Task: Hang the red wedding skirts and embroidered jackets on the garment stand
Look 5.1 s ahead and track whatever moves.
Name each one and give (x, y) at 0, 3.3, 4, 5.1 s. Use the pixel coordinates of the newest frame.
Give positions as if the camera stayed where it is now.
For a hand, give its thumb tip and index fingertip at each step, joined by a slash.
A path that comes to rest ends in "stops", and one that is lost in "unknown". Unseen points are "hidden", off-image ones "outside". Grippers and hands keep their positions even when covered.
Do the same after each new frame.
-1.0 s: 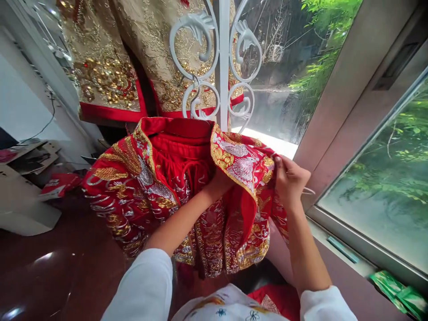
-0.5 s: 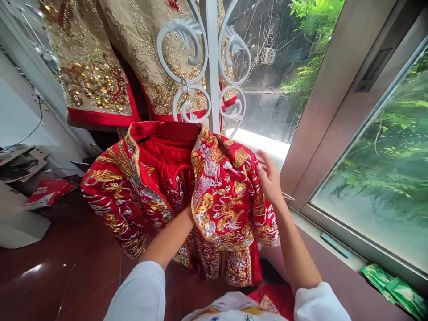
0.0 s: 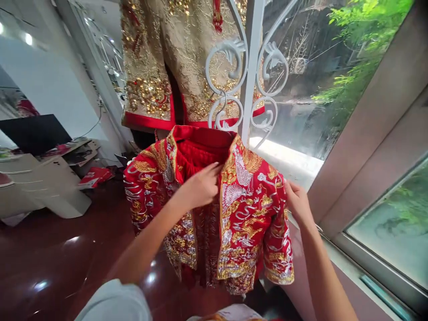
red embroidered jacket: (211, 205) (216, 204) (217, 205) (222, 195)
left hand: (212, 185)/(221, 183) (187, 141)/(181, 145) (212, 198)/(212, 203) (205, 264)/(203, 263)
right hand: (283, 180)/(278, 184) (247, 150)/(252, 152) (229, 209)/(225, 203) (251, 281)/(246, 277)

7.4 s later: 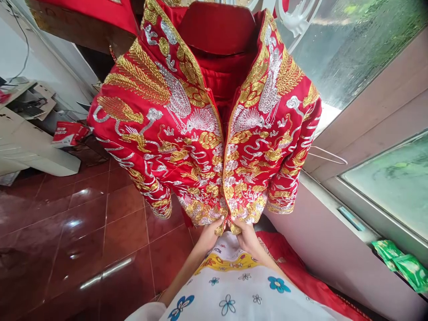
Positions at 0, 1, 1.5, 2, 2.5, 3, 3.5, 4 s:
left hand: (225, 217)/(224, 214) (227, 207)/(222, 197) (226, 208)/(223, 200) (227, 211)/(222, 202) (225, 210)/(220, 201) (224, 212)/(217, 201) (218, 214)/(211, 204) (223, 215)/(218, 209)
right hand: (232, 218)/(235, 208) (236, 211)/(239, 199) (234, 214)/(239, 200) (236, 212)/(242, 197) (239, 218)/(227, 229) (228, 218)/(233, 220) stops

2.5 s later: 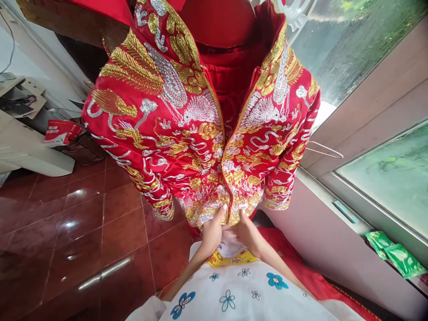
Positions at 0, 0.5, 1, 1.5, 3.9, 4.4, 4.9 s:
left hand: (225, 206)/(219, 198) (224, 208)/(216, 198) (218, 210)/(210, 200) (222, 211)/(218, 205) (211, 221)/(212, 223) (122, 67)/(133, 76) (145, 67)/(145, 61)
right hand: (238, 214)/(227, 224) (228, 214)/(232, 216) (226, 213)/(229, 216) (227, 210)/(231, 216) (320, 17)/(310, 24) (299, 50)/(287, 74) (299, 66)/(283, 63)

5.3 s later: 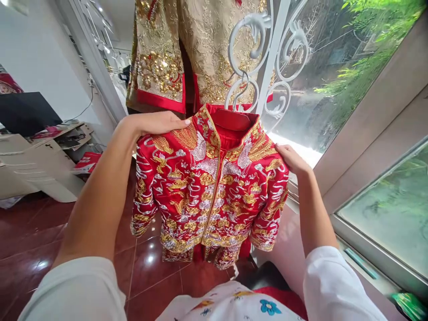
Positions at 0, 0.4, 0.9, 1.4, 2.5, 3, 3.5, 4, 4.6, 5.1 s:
red embroidered jacket: (214, 183) (219, 184) (225, 180) (226, 177) (225, 179) (227, 182) (229, 185) (230, 192) (227, 181) (221, 232)
left hand: (192, 124)/(181, 138) (205, 129)/(199, 138) (179, 149)/(175, 136) (191, 134)/(193, 124) (176, 164)/(171, 155) (172, 177)/(167, 173) (166, 169)/(159, 157) (205, 134)/(191, 144) (210, 119)/(197, 123) (198, 197)/(192, 197)
right hand: (272, 144)/(266, 156) (260, 135)/(253, 142) (274, 147)/(276, 136) (275, 141)/(270, 129) (283, 158)/(284, 147) unknown

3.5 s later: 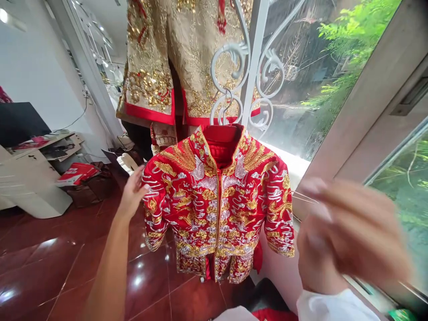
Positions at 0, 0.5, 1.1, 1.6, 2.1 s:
red embroidered jacket: (219, 196) (218, 204) (214, 193) (210, 248) (217, 237)
left hand: (152, 182)/(146, 169) (192, 146)/(179, 156) (197, 131)/(184, 135) (186, 210)/(181, 211) (207, 185)/(198, 187)
right hand: (278, 200)/(264, 174) (248, 149)/(258, 157) (257, 138)/(263, 146) (245, 216)/(246, 214) (258, 201)/(260, 199)

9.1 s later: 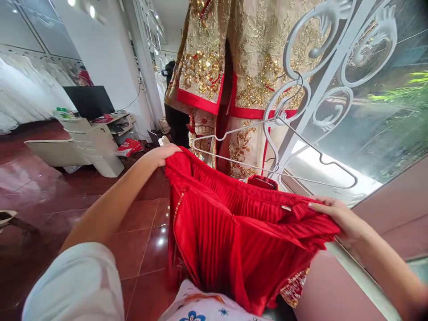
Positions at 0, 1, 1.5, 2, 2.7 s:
red pleated skirt: (241, 236) (245, 221) (243, 218) (229, 218) (223, 216)
white wire hanger: (278, 156) (278, 156) (278, 156) (278, 156) (287, 160)
left hand: (194, 146)/(186, 150) (238, 156)/(245, 146) (215, 159)/(223, 153) (212, 116)/(207, 116) (220, 110)/(215, 110)
right hand: (307, 202)/(303, 202) (283, 191)/(279, 180) (294, 161)/(280, 168) (274, 165)/(265, 177) (255, 171)/(252, 185)

